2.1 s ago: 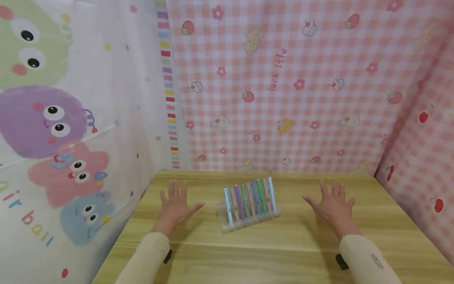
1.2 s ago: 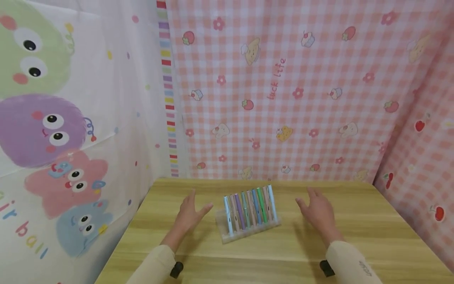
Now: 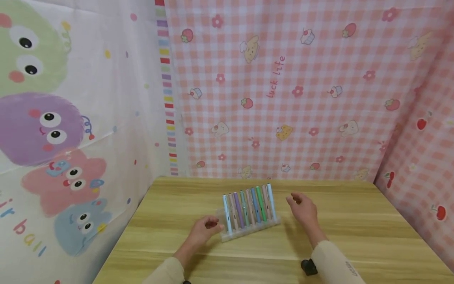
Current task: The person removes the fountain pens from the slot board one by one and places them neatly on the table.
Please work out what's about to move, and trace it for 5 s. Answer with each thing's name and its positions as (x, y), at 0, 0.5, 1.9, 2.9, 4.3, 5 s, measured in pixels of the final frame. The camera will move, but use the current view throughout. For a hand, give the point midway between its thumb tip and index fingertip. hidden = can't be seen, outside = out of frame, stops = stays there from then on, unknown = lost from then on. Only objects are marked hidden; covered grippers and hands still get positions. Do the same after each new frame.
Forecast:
light blue fountain pen: (272, 202) (272, 202) (271, 200) (297, 205) (291, 217) (290, 219)
left hand: (220, 221) (222, 228) stops
right hand: (286, 193) (279, 198) (270, 201) (293, 205) (286, 214) (288, 213)

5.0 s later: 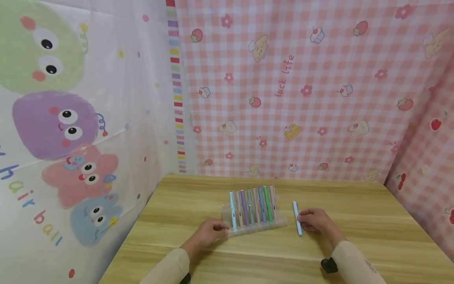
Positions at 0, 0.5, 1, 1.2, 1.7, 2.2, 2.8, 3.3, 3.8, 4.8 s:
pale pink fountain pen: (274, 204) (274, 204) (274, 204) (274, 204) (274, 204) (274, 204) (273, 203) (280, 195) (303, 200) (307, 217)
right hand: (295, 213) (295, 206) (286, 201) (282, 201) (276, 202) (273, 202) (270, 203) (277, 193) (298, 196) (304, 210)

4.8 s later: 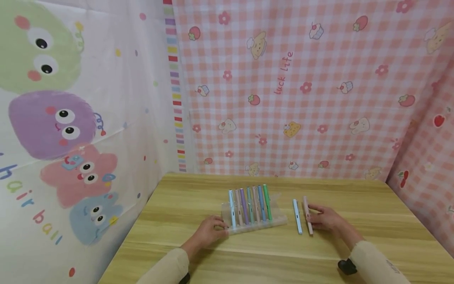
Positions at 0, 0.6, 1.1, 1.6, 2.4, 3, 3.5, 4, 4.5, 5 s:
right hand: (304, 209) (302, 211) (302, 211) (305, 210) (299, 198) (285, 197) (275, 200) (267, 201) (266, 203) (267, 199)

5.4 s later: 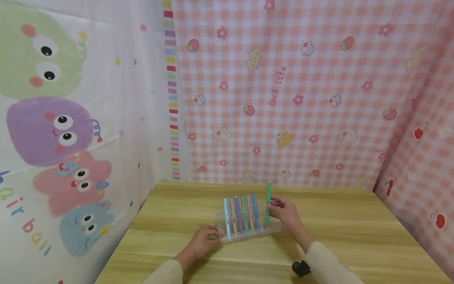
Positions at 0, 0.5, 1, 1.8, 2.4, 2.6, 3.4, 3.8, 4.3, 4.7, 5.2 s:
bright green fountain pen: (268, 203) (286, 203) (301, 208) (308, 219) (307, 222) (306, 223) (302, 224) stops
right hand: (266, 199) (283, 197) (298, 202) (303, 212) (300, 215) (300, 216) (300, 214) (297, 208) (278, 202) (268, 205) (259, 211)

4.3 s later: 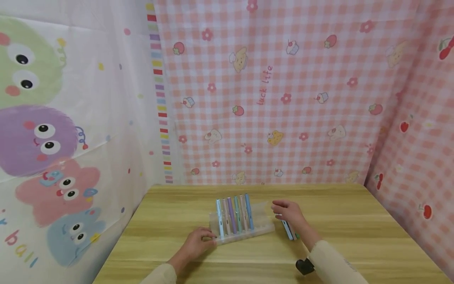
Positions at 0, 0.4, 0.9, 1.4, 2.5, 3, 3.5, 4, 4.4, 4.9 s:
darker blue fountain pen: (249, 212) (249, 212) (249, 212) (249, 212) (253, 202) (269, 203) (294, 208) (304, 213) (306, 214) (300, 214)
right hand: (270, 201) (260, 204) (252, 210) (248, 212) (252, 202) (270, 203) (293, 208) (303, 215) (304, 216) (299, 215)

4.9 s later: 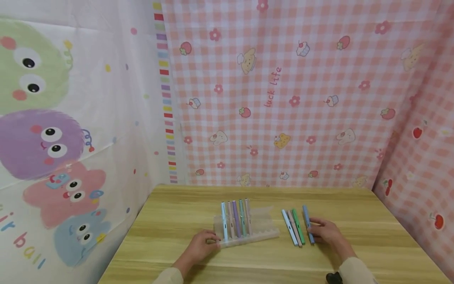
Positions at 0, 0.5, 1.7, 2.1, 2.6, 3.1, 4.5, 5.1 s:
darker blue fountain pen: (309, 224) (304, 226) (301, 233) stops
beige fountain pen: (248, 217) (248, 217) (248, 217) (248, 217) (248, 217) (248, 217) (250, 213) (265, 206)
right hand: (304, 220) (301, 222) (301, 213) (291, 209) (271, 211) (256, 215) (249, 210) (263, 200)

